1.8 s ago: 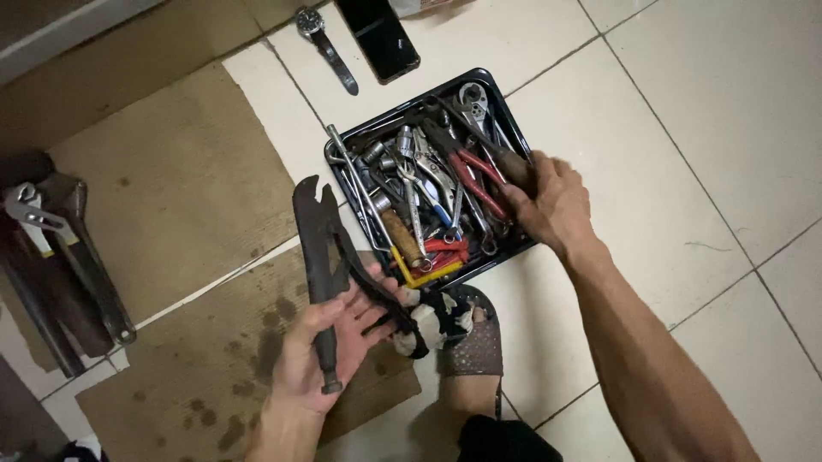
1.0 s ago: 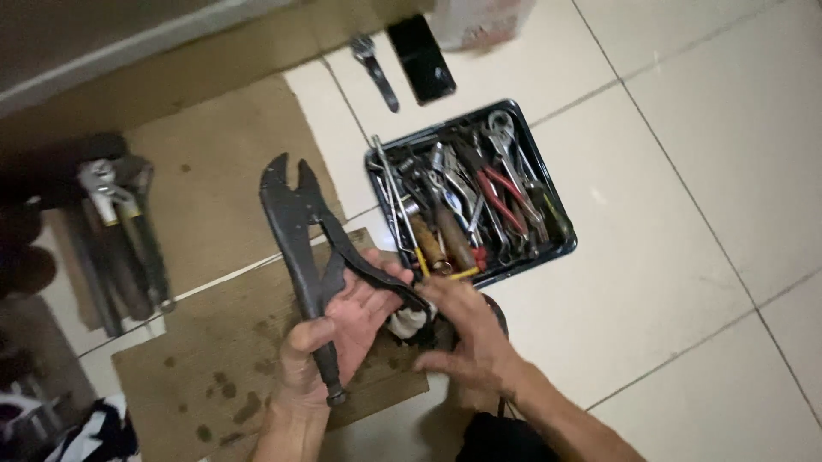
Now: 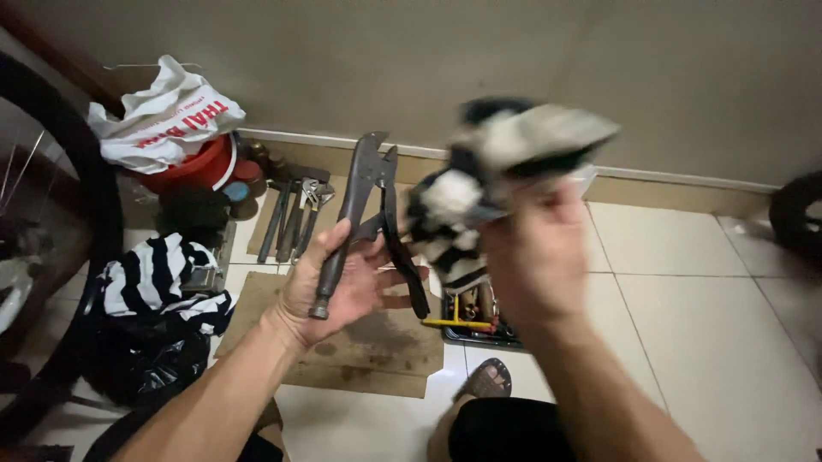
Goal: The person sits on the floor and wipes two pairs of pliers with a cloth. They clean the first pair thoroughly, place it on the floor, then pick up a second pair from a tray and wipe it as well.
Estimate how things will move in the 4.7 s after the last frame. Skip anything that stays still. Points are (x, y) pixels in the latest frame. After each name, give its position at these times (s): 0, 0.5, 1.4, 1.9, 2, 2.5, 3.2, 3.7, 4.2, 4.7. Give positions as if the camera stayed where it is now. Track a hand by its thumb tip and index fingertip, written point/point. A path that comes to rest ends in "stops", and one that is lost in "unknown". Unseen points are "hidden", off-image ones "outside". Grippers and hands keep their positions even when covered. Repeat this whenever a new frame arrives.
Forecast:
black locking pliers: (365, 216) (336, 199) (317, 237) (312, 192) (325, 202) (320, 209) (325, 193) (309, 184) (308, 183) (302, 203)
black and white striped rag: (488, 173) (435, 240) (339, 180) (327, 189) (367, 170) (341, 186) (364, 178) (341, 193) (347, 188) (379, 250)
left hand: (344, 224)/(381, 245) (308, 221)/(377, 229) (293, 188)/(381, 210) (282, 174)/(358, 182) (283, 176)/(365, 183) (288, 185)/(349, 179) (276, 190)/(371, 179) (275, 175)/(344, 184) (283, 179)/(334, 186) (304, 179)/(353, 189)
right hand: (485, 186)/(509, 151) (426, 268)/(412, 230) (348, 222)/(348, 194) (341, 221)/(328, 189) (367, 183)/(367, 156) (347, 190)/(340, 161) (361, 183)/(370, 150) (350, 194)/(338, 158) (354, 203)/(347, 169) (384, 257)/(382, 228)

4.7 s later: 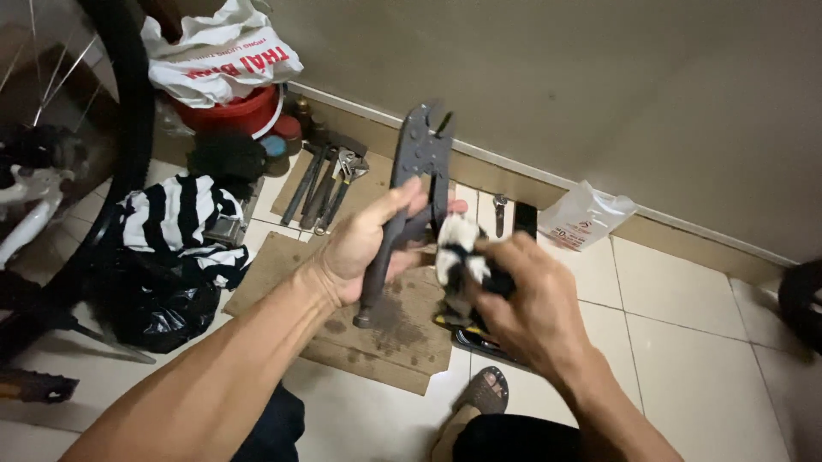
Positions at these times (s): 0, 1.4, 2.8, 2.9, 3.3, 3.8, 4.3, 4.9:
black locking pliers: (411, 199) (424, 201) (449, 180) (458, 178) (446, 181) (461, 203) (465, 194) (443, 184)
black and white striped rag: (465, 263) (475, 262) (483, 270) (487, 268) (468, 276) (490, 247) (492, 232) (466, 277)
left hand: (429, 176)/(464, 195) (423, 181)/(475, 192) (463, 200)/(455, 193) (482, 222)/(430, 177) (452, 190)/(446, 174) (464, 211)/(460, 197) (466, 209)/(460, 200) (458, 190)/(428, 168)
right hand: (469, 271)/(474, 241) (450, 280)/(464, 268) (454, 289)/(459, 276) (458, 280)/(477, 279) (436, 290)/(455, 274) (454, 248)/(456, 267) (453, 240)/(467, 247) (439, 293)/(459, 278)

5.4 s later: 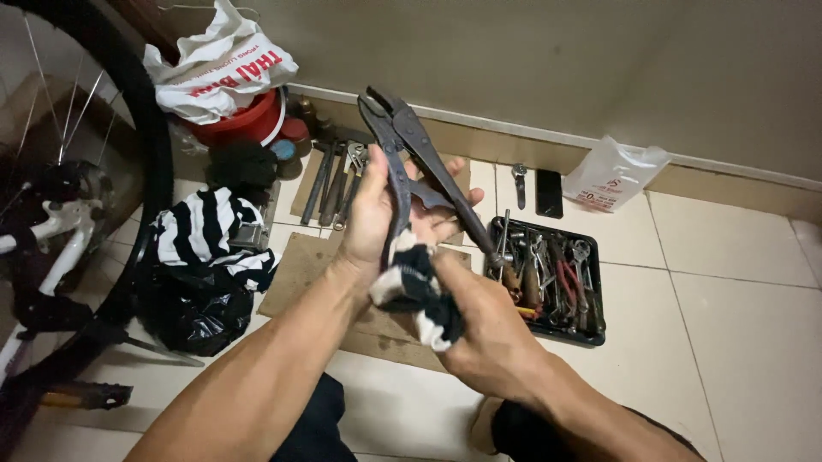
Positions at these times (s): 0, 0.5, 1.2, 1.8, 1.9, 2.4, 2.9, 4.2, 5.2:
black locking pliers: (414, 177) (427, 188) (434, 195) (432, 184) (429, 183) (414, 184) (407, 190) (401, 187) (444, 211)
black and white striped rag: (417, 290) (560, 170) (443, 211) (408, 268) (391, 300) (391, 296) (406, 291) (479, 265) (479, 198)
left hand: (375, 147)/(438, 150) (394, 151)/(458, 173) (422, 161)/(472, 184) (403, 158)/(435, 192) (398, 154)/(457, 167) (393, 155)/(426, 170) (396, 155)/(418, 183) (382, 147)/(434, 151) (441, 172)/(473, 201)
right hand: (403, 318)/(404, 285) (562, 165)/(551, 154) (436, 222)/(454, 173) (412, 281)/(397, 247) (384, 308)/(376, 277) (383, 303)/(385, 272) (398, 304)/(392, 275) (453, 265)/(460, 246) (474, 203)/(464, 173)

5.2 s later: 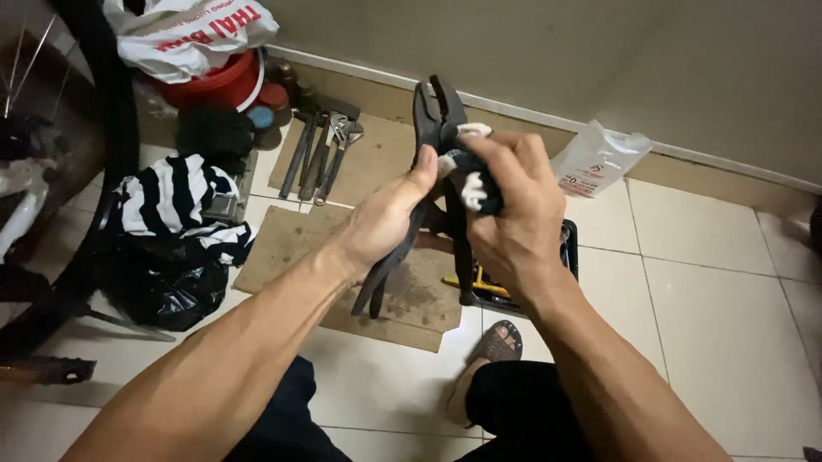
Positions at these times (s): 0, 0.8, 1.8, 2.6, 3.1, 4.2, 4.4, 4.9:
black locking pliers: (434, 186) (410, 189) (395, 170) (375, 152) (358, 149) (348, 154) (352, 157) (346, 161)
black and white striped rag: (471, 173) (440, 232) (475, 276) (486, 249) (490, 232) (413, 258) (424, 260) (475, 251)
left hand: (434, 143)/(464, 177) (403, 135)/(444, 182) (359, 108)/(422, 139) (392, 134)/(409, 87) (349, 111)/(363, 92) (331, 121)/(356, 138) (341, 124)/(363, 120) (345, 111)/(340, 117)
right hand: (466, 179)/(457, 146) (461, 253)/(432, 217) (474, 284)/(462, 250) (467, 224)/(470, 229) (465, 232)/(464, 192) (406, 270)/(394, 215) (409, 278)/(393, 227) (446, 276)/(442, 237)

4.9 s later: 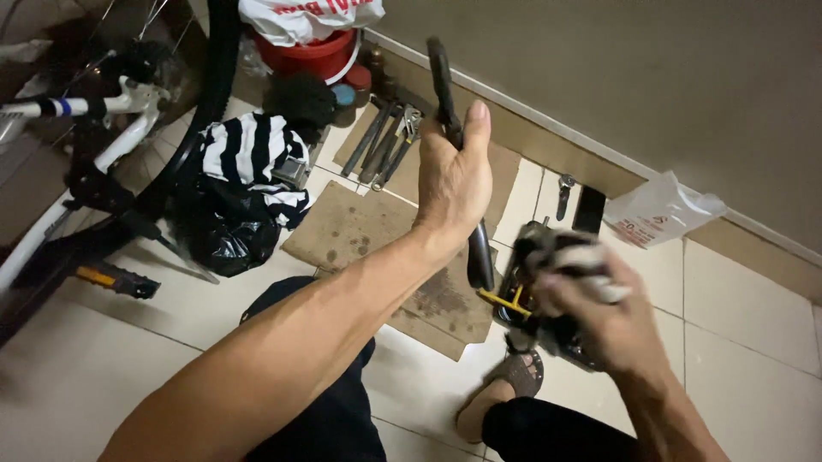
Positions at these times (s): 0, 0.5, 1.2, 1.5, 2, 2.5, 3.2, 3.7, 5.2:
black locking pliers: (457, 154) (514, 161) (494, 150) (535, 176) (548, 182) (525, 159) (551, 170) (526, 185) (505, 165)
black and white striped rag: (565, 272) (569, 264) (602, 265) (562, 219) (560, 230) (572, 264) (590, 252) (546, 246) (575, 262)
left hand: (481, 107)/(459, 112) (544, 168)/(522, 167) (525, 146)/(499, 140) (569, 177)/(548, 159) (579, 190)/(557, 171) (555, 146)/(529, 147) (566, 168)/(561, 160) (546, 175)/(537, 169) (536, 134)/(507, 141)
right hand: (529, 288)/(531, 249) (541, 280)/(548, 229) (568, 255)/(576, 233) (561, 199)/(560, 206) (528, 243)/(547, 216) (562, 273)/(559, 256) (590, 248)/(553, 247) (539, 260)/(551, 241) (557, 274)/(558, 242)

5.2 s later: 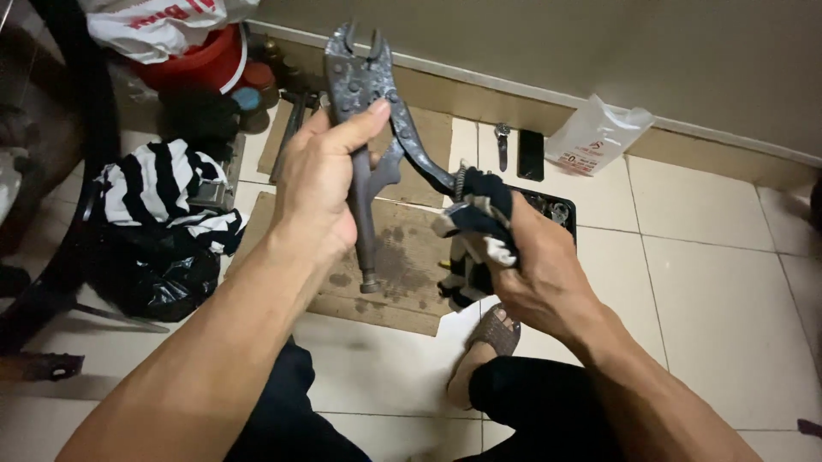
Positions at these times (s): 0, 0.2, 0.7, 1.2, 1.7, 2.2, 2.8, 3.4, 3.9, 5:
black locking pliers: (372, 141) (377, 135) (404, 144) (399, 131) (367, 123) (349, 114) (339, 122) (332, 121) (356, 155) (362, 163)
black and white striped rag: (478, 221) (491, 218) (461, 221) (484, 252) (507, 223) (400, 238) (399, 222) (510, 200) (489, 245) (534, 285)
left hand: (388, 100)/(369, 113) (382, 104)/(391, 117) (424, 136)/(442, 134) (411, 125)/(431, 110) (372, 92)/(394, 79) (345, 88)/(352, 66) (329, 93)/(330, 84) (332, 85)/(346, 86) (351, 112)/(374, 112) (399, 137)/(395, 161)
right hand: (464, 239)/(456, 206) (483, 218)/(475, 200) (459, 228)/(453, 207) (480, 223)/(459, 208) (544, 180)/(520, 193) (390, 233)/(383, 234) (413, 259)/(419, 229) (481, 214)/(492, 173) (474, 227)/(481, 227) (503, 277)/(492, 249)

